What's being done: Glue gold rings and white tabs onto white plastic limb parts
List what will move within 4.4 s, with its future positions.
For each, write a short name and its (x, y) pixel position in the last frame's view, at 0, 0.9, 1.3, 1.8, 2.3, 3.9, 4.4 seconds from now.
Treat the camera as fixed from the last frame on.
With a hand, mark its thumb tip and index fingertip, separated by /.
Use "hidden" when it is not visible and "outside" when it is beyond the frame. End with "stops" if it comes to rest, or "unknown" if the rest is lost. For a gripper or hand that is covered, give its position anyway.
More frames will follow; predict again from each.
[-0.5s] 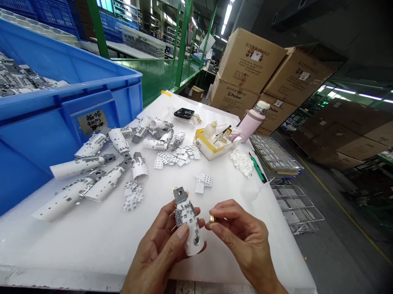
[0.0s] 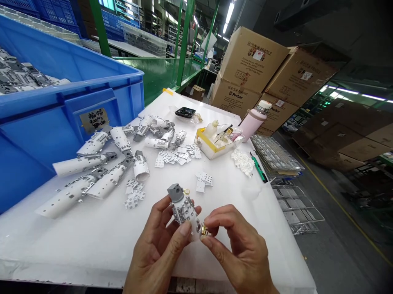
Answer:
white and gray plastic limb part: (185, 213) (185, 214) (183, 210) (182, 208) (184, 207) (180, 206) (184, 208)
gold ring: (204, 230) (202, 229) (200, 226) (197, 222) (198, 224) (187, 222) (185, 225)
thin metal pick tool: hidden hidden hidden hidden hidden (221, 184) (229, 120)
left hand: (188, 213)/(181, 194) (194, 220)/(179, 204) (191, 214)/(179, 197) (188, 212)/(178, 195) (178, 208)/(173, 186) (197, 212)/(175, 184) unknown
right hand: (206, 238)/(207, 230) (201, 237)/(203, 230) (200, 235)/(203, 228) (199, 231)/(201, 224) (196, 236)/(201, 218) (235, 170)/(236, 171) (232, 117)/(230, 121)

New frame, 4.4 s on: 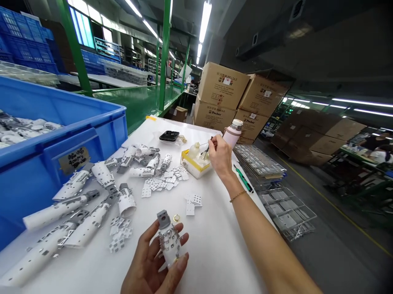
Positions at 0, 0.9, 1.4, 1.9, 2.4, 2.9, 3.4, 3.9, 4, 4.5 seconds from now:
white and gray plastic limb part: (174, 239) (181, 241) (184, 239) (184, 241) (184, 240) (183, 240) stops
translucent white glue bottle: hidden (243, 205) (232, 215) (229, 219) (228, 220) (232, 224) (231, 226) (232, 229) stops
right hand: (210, 141)/(209, 144) (246, 205)/(242, 208) (237, 210)/(230, 210) (230, 215)/(226, 215) (229, 214)/(224, 217) (237, 216)/(229, 220) (232, 221)/(226, 223) (237, 222)/(229, 227) (235, 222)/(228, 227) (237, 225)/(230, 229)

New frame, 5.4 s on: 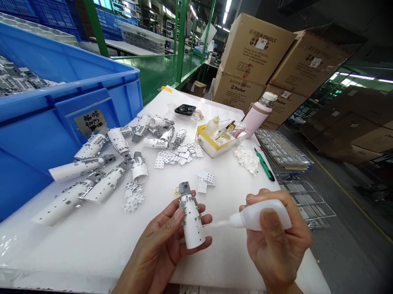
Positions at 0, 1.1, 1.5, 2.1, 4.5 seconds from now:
translucent white glue bottle: (263, 216) (264, 221) (276, 225) (267, 225) (271, 189)
left hand: (188, 206)/(195, 195) (187, 208)/(194, 197) (187, 208)/(194, 195) (187, 209)/(194, 196) (188, 211)/(181, 188)
right hand: (263, 208)/(250, 208) (265, 213)/(250, 212) (283, 217)/(262, 215) (268, 214)/(252, 214) (243, 190)/(238, 191)

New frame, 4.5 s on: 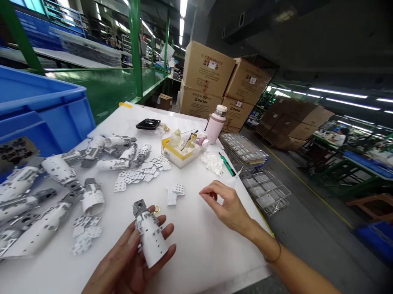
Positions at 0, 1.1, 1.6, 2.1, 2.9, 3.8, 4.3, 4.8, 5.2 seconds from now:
white and gray plastic limb part: (150, 235) (149, 240) (151, 253) (150, 252) hidden (136, 239) (142, 232) (154, 229) (151, 230)
gold ring: hidden (143, 268) (142, 276) (141, 275) hidden hidden hidden hidden hidden
white tab with gray squares: (179, 189) (177, 199) (155, 251) (156, 249) (157, 257) (136, 255) hidden hidden hidden
white tab with gray squares: hidden hidden hidden hidden hidden hidden (165, 206) (158, 230) (154, 232)
left hand: (152, 231)/(145, 209) (149, 229)/(155, 217) (157, 245)/(152, 231) (156, 241)/(152, 226) unknown
right hand: (206, 195)/(202, 197) (184, 203)/(181, 205) (176, 248)/(152, 250) (181, 248)/(158, 247) (186, 265)/(160, 255) (161, 173)/(161, 171) (173, 207)/(170, 206) (177, 235)/(160, 234) (175, 233)/(154, 231)

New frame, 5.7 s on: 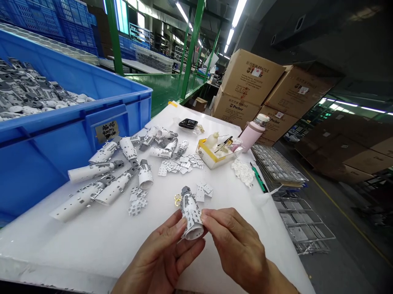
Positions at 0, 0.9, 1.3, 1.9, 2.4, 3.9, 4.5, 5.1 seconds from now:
white and gray plastic limb part: (191, 214) (189, 215) (192, 220) (201, 207) (204, 208) (207, 209) (201, 208) (196, 208)
translucent white glue bottle: (264, 198) (264, 198) (264, 198) (264, 198) (264, 198) (264, 198) (264, 198) (267, 208)
white tab with gray squares: hidden (181, 231) (183, 240) (189, 218) hidden hidden hidden hidden
white tab with gray squares: (197, 218) (194, 229) (199, 238) (199, 229) (200, 231) (203, 227) (196, 225) (189, 223)
left hand: (191, 220)/(192, 208) (189, 222)/(192, 203) (187, 228)/(187, 204) (196, 219)/(185, 215) (187, 227)/(192, 220) (196, 232)/(196, 233) unknown
right hand: (215, 230)/(199, 219) (217, 240)/(194, 228) (204, 237)/(202, 216) (202, 231)/(199, 218) (203, 229)/(201, 219) (203, 229)/(203, 224) (278, 202)/(281, 196) (272, 201)/(266, 212)

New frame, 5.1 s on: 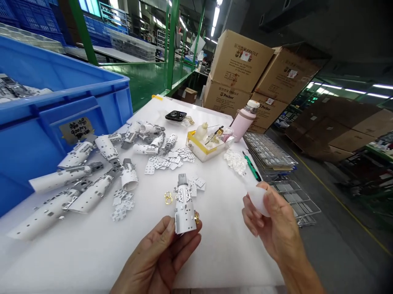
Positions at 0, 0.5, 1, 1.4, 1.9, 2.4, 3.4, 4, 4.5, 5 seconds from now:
white and gray plastic limb part: (185, 207) (186, 206) (188, 207) (188, 208) (188, 207) (188, 207) hidden (66, 242) (128, 222) (134, 218)
gold ring: (196, 217) (199, 218) (200, 219) (200, 220) (200, 218) (200, 219) hidden (93, 246) (145, 230) (151, 227)
translucent white glue bottle: (259, 198) (254, 206) (251, 206) (252, 207) (255, 214) (255, 215) (234, 201) stops
small white tab: hidden hidden hidden hidden hidden hidden hidden hidden (156, 217) (178, 240)
left hand: (180, 217)/(184, 214) (180, 220)/(182, 224) (181, 220)/(183, 224) (182, 220)/(183, 222) (181, 221)/(184, 222) (176, 209)/(182, 212) unknown
right hand: (263, 191)/(258, 202) (254, 199)/(242, 201) (248, 197)/(239, 200) (246, 200)/(239, 202) (253, 209)/(242, 208) (250, 208)/(241, 206) (233, 208)/(235, 203) (135, 209)/(132, 216) (167, 220)/(161, 218) (192, 242)/(179, 242)

